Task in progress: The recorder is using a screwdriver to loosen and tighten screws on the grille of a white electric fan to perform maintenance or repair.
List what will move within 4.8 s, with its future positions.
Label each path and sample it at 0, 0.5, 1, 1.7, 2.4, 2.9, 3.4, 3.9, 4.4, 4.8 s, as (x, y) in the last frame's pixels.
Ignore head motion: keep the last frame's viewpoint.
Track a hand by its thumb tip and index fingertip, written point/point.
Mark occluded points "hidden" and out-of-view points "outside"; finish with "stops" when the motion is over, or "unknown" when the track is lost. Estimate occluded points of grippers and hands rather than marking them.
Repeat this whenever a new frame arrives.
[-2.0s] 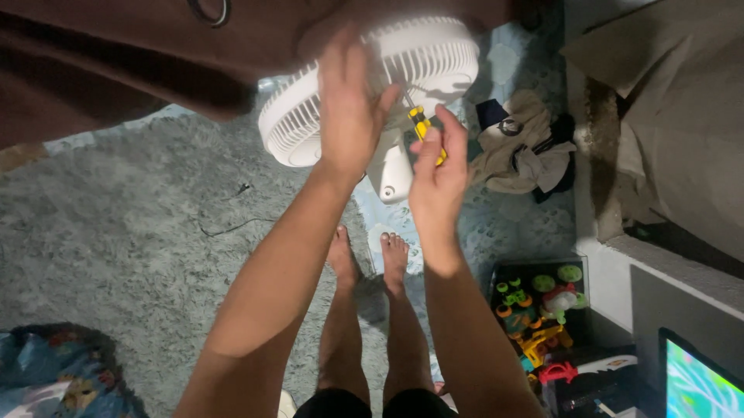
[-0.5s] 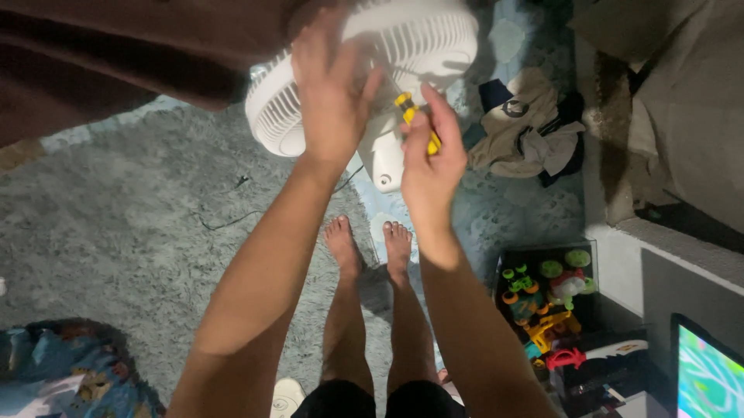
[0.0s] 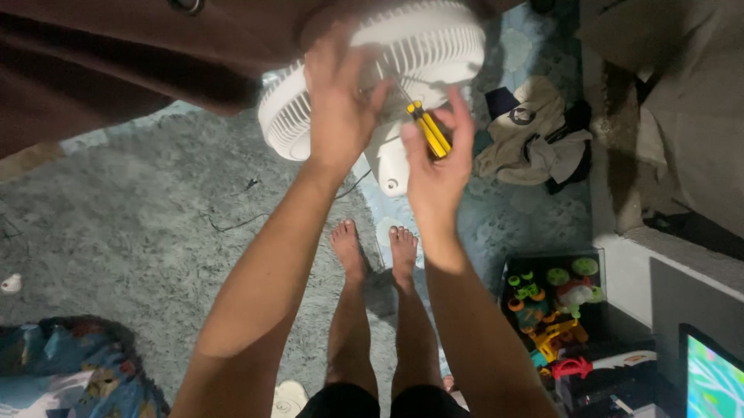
white electric fan: (374, 88) (371, 87) (375, 92) (364, 93) (344, 89) (336, 98) (339, 102) (348, 99) (350, 99) (358, 100)
yellow and black screwdriver: (422, 117) (420, 115) (438, 122) (442, 120) (350, 46) (371, 47) (363, 57) (291, 109) (298, 101) (373, 123)
left hand: (388, 85)/(375, 51) (381, 82)/(379, 50) (373, 75)/(394, 57) (333, 94)/(325, 76) (318, 82)/(317, 90) (342, 83)/(316, 84) (328, 85)/(319, 93) (308, 119)/(280, 131) (279, 114)/(277, 126) (272, 114)/(269, 123)
right hand: (415, 127)/(442, 93) (420, 126)/(426, 107) (438, 136)/(446, 123) (457, 135)/(457, 118) (355, 58)/(352, 33) (372, 59)/(373, 33) (364, 71)/(369, 41) (298, 124)/(304, 84) (301, 115)/(310, 77) (373, 132)/(374, 119)

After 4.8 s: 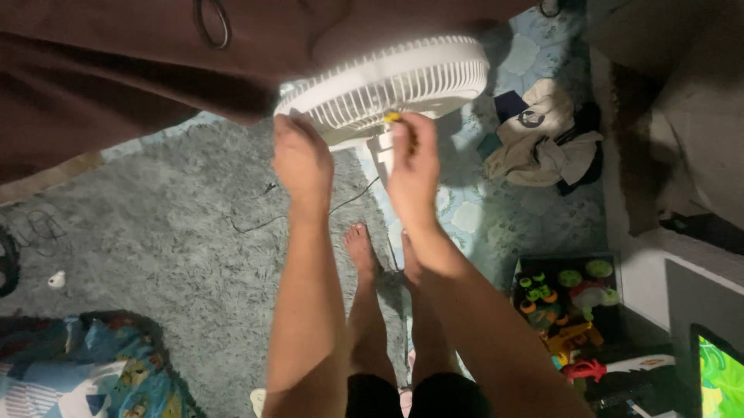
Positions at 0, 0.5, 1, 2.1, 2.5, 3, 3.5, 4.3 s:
yellow and black screwdriver: (396, 121) (460, 136) (462, 139) (441, 115) (441, 122) (442, 123) (440, 132) (435, 120)
left hand: (300, 114)/(297, 123) (422, 94)/(402, 19) (378, 136)/(360, 58) (360, 135)/(327, 54) (407, 112)/(403, 25) (407, 114)/(403, 31) (424, 110)/(404, 28) (418, 99)/(434, 63)
right hand: (396, 130)/(397, 117) (469, 141)/(460, 143) (457, 151)/(460, 141) (442, 125)/(439, 114) (455, 116)/(433, 119) (430, 124)/(437, 105) (430, 128)/(434, 107) (437, 110)/(432, 95)

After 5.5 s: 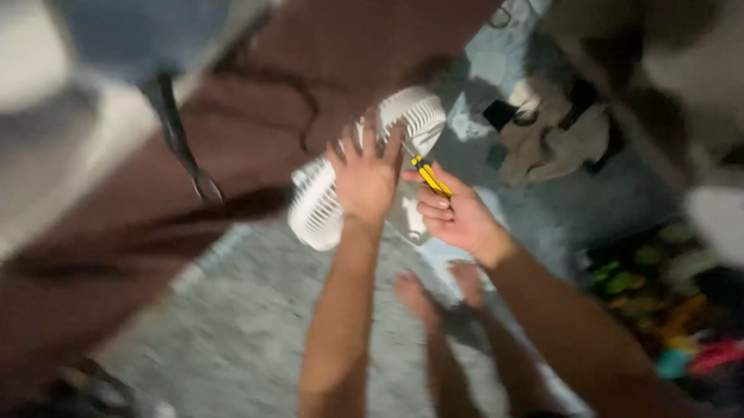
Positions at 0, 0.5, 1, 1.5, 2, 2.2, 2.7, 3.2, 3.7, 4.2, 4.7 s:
white electric fan: (370, 170) (357, 171) (367, 164) (364, 157) (360, 162) (360, 163) (357, 165) (353, 166) (355, 161) stops
yellow and black screwdriver: (425, 172) (396, 180) (408, 181) (406, 180) (408, 175) (408, 176) (409, 177) (413, 171) (413, 175) (411, 177) (408, 178)
left hand: (395, 156)/(398, 123) (372, 164)/(378, 129) (381, 162)/(383, 131) (381, 160)/(387, 130) (381, 161)/(380, 128) (378, 163)/(377, 130) (382, 158)/(382, 126) (385, 152)/(380, 122) (382, 157)/(385, 125) (384, 159)/(377, 128) (379, 159)/(369, 127)
right hand: (437, 166)/(416, 171) (407, 172)/(382, 182) (403, 185)/(401, 171) (417, 186)/(407, 195) (410, 190)/(415, 169) (411, 187)/(414, 171) (429, 179)/(415, 182) (428, 178)/(422, 172) (414, 186)/(417, 170) (408, 184)/(414, 173) (410, 186)/(412, 179)

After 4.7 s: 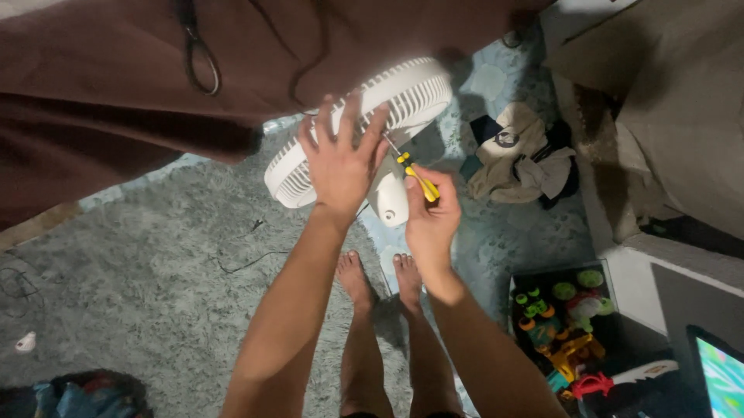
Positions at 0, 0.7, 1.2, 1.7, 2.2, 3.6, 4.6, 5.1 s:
yellow and black screwdriver: (412, 170) (398, 176) (391, 186) (376, 179) (358, 185) (402, 183) (454, 140) (417, 151)
left hand: (384, 142)/(383, 105) (378, 141)/(380, 106) (375, 148)/(376, 108) (359, 151)/(326, 110) (331, 163)/(299, 125) (312, 151)/(300, 133) (403, 120)/(408, 57) (364, 149)/(346, 84)
right hand: (412, 178)/(415, 171) (419, 176)/(409, 169) (403, 181)/(390, 179) (381, 185)/(378, 177) (362, 192)/(361, 183) (396, 189)/(405, 175) (455, 148)/(459, 137) (415, 159)/(420, 146)

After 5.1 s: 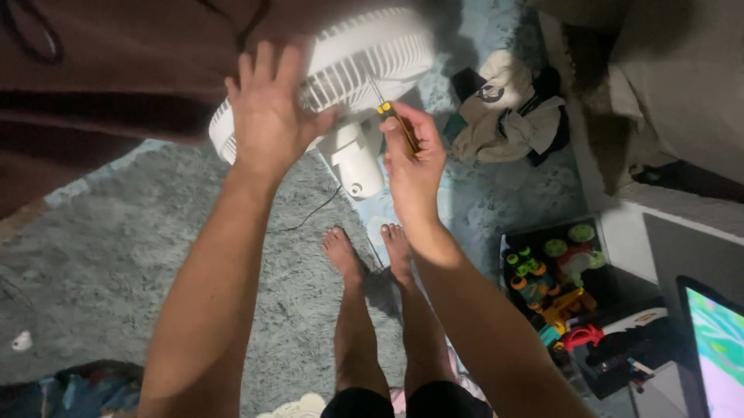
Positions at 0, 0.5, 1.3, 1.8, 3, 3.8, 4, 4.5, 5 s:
white electric fan: (330, 93) (331, 95) (329, 97) (329, 93) (315, 109) stops
yellow and black screwdriver: (389, 115) (389, 119) (381, 127) (375, 124) (380, 126) (373, 122) (374, 122) (373, 126) (382, 127)
left hand: (333, 118)/(300, 44) (333, 116)/(301, 41) (334, 121)/(303, 50) (330, 122)/(291, 47) (361, 99)/(363, 40) (370, 75)/(366, 22) (372, 77)/(370, 24) (363, 83)/(364, 27) (356, 90)/(367, 33)
right hand: (387, 125)/(393, 109) (390, 128)/(394, 111) (389, 126)/(378, 123) (364, 132)/(369, 107) (365, 126)/(375, 122) (381, 136)/(381, 137) (391, 132)/(372, 139) (390, 139)/(374, 136) (384, 134)/(387, 124)

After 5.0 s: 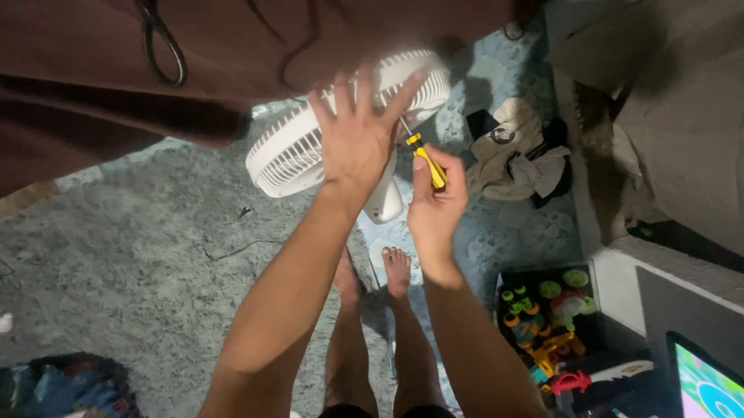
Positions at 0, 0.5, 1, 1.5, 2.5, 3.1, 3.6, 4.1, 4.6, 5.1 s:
white electric fan: (353, 130) (358, 128) (364, 123) (365, 121) (366, 118) (365, 120) (359, 116) (360, 117) stops
yellow and black screwdriver: (420, 152) (418, 149) (415, 151) (422, 154) (408, 166) (387, 171) (438, 141) (435, 123) (420, 130) (408, 143)
left hand: (397, 115)/(419, 68) (401, 115)/(416, 68) (405, 112)/(416, 65) (406, 118)/(418, 72) (401, 118)/(406, 72) (383, 126)/(329, 69) (389, 130)/(332, 50) (401, 111)/(378, 42) (389, 123)/(364, 53) (389, 118)/(346, 60)
right hand: (421, 158)/(424, 150) (421, 162)/(425, 154) (414, 160)/(420, 147) (419, 164)/(429, 155) (422, 167)/(415, 152) (382, 181)/(390, 162) (432, 153)/(439, 141) (431, 130)/(434, 122) (425, 136)/(407, 137) (417, 133)/(403, 132)

